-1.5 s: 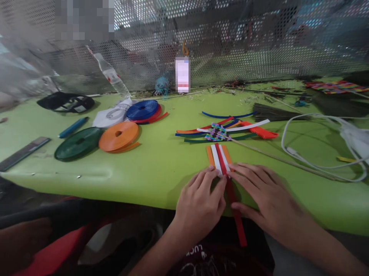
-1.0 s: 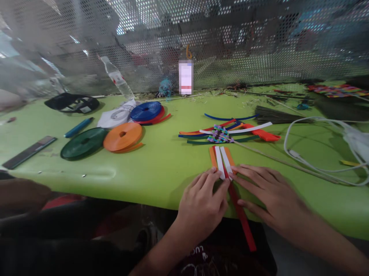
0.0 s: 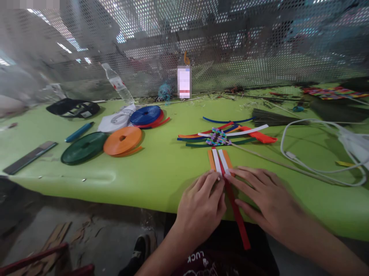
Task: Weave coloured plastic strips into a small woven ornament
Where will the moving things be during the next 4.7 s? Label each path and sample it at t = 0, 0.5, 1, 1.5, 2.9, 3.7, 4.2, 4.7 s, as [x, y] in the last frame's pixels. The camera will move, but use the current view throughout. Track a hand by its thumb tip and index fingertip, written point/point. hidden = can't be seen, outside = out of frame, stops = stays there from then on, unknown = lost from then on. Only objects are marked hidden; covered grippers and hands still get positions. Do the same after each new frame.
orange, white and red plastic strip weaving: [221, 166] [221, 167] [221, 167] [220, 167] [221, 169] [217, 183] [213, 193] [231, 194]
left hand: [220, 191]/[226, 178] [220, 191]/[226, 176] [221, 190]/[224, 177] [220, 190]/[225, 177] [220, 192]/[224, 178] [217, 214]/[223, 200] [222, 224]/[220, 220] [243, 189]/[255, 171]
right hand: [236, 196]/[224, 175] [235, 195]/[225, 178] [234, 196]/[224, 178] [235, 196]/[225, 178] [235, 202]/[225, 184] [234, 216]/[223, 197] [232, 218]/[222, 217] [246, 190]/[249, 187]

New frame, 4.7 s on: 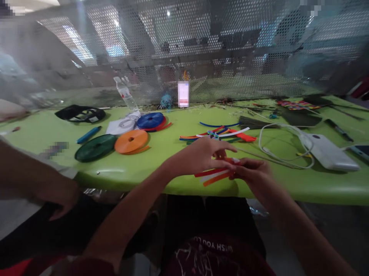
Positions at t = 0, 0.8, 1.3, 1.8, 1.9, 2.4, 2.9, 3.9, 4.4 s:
orange, white and red plastic strip weaving: [221, 172] [223, 165] [219, 167] [217, 162] [217, 162] [215, 162] [223, 152] [218, 151] [216, 150]
left hand: [228, 166]/[236, 155] [218, 168]/[214, 170] [230, 159]/[226, 163] [230, 152]/[220, 158] [228, 157]/[223, 158] [222, 157]/[220, 160] [207, 147]/[208, 148] [205, 151]/[203, 151] [206, 151]/[202, 152]
right hand: [230, 167]/[233, 168] [230, 161]/[231, 164] [227, 158]/[233, 164] [223, 155]/[231, 158] [222, 153]/[230, 157] [226, 156]/[226, 157] [230, 143]/[233, 152] unknown

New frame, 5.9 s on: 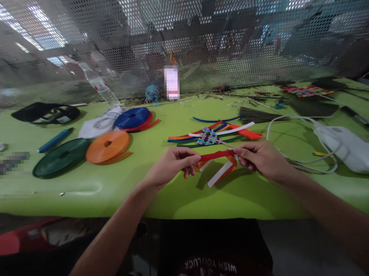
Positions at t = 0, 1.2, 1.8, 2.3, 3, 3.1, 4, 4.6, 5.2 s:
orange, white and red plastic strip weaving: [221, 163] [223, 174] [218, 170] [212, 168] [208, 160] [207, 157] [203, 167] [205, 164] [206, 164]
left hand: [203, 160]/[201, 164] [209, 176]/[204, 177] [224, 159]/[224, 163] [223, 154]/[221, 159] [213, 156]/[220, 144] [212, 152]/[218, 145] [215, 156]/[212, 161] [217, 154]/[218, 157] [219, 153]/[219, 155]
right hand: [232, 148]/[239, 162] [231, 161]/[241, 163] [225, 159]/[235, 159] [222, 159]/[227, 160] [218, 153]/[226, 154] [218, 152]/[226, 152] [214, 155]/[222, 158] [215, 157]/[224, 157] [215, 156]/[225, 157]

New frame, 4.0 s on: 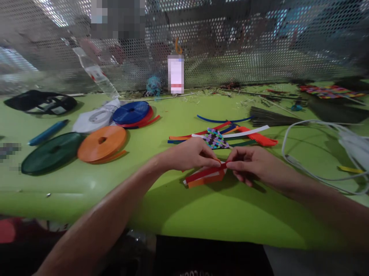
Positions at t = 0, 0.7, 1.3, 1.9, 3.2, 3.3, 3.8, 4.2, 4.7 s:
orange, white and red plastic strip weaving: [206, 176] [210, 173] [210, 173] [212, 171] [219, 154] [219, 154] [218, 151] [216, 154] [211, 157]
left hand: [222, 165]/[218, 169] [225, 162]/[224, 165] [227, 161]/[226, 163] [230, 163]/[226, 166] [240, 179]/[236, 185] [239, 181]/[235, 186] [242, 179]/[237, 181] [241, 183]/[232, 178] [231, 180]/[222, 181]
right hand: [222, 165]/[229, 167] [223, 168]/[233, 167] [223, 165]/[234, 167] [221, 169]/[234, 169] [241, 172]/[249, 179] [240, 173]/[248, 179] [243, 174]/[248, 181] [237, 177]/[243, 181] [229, 176]/[233, 178]

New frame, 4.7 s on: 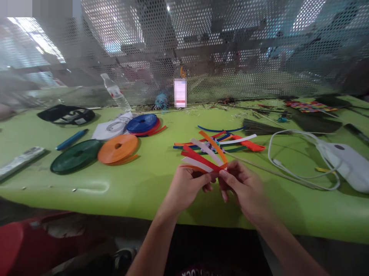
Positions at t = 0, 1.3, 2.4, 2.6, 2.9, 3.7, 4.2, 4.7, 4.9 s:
left hand: [222, 173]/[216, 176] [224, 175]/[214, 182] [219, 173]/[214, 190] [217, 169]/[214, 169] [211, 165]/[212, 164] [210, 163]/[210, 167] [212, 165]/[211, 171] [214, 166]/[213, 171] [215, 167]/[212, 175]
right hand: [220, 170]/[224, 173] [216, 167]/[224, 178] [221, 172]/[226, 179] [221, 171]/[227, 176] [215, 173]/[223, 176] [215, 171]/[220, 183] [215, 173]/[221, 182] stops

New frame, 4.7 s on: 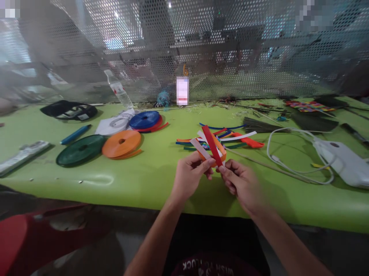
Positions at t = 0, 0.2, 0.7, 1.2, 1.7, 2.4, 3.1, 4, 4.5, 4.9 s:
orange, white and red plastic strip weaving: [212, 149] [212, 150] [211, 149] [208, 152] [210, 151] [215, 148] [215, 149] [214, 154] [219, 146] [218, 146]
left hand: [216, 159]/[215, 165] [217, 160]/[214, 168] [216, 158]/[214, 162] [220, 165]/[216, 169] [220, 167]/[216, 168] [222, 164]/[219, 170] [220, 163]/[217, 170] [222, 168]/[217, 175] [224, 163]/[217, 168] [223, 162]/[217, 168]
right hand: [218, 166]/[225, 175] [218, 165]/[223, 174] [220, 164]/[223, 173] [219, 166]/[221, 173] [219, 166]/[224, 175] [224, 164]/[226, 172] [222, 164]/[225, 171] [222, 167]/[225, 171] [223, 163]/[229, 169] [222, 164]/[228, 170]

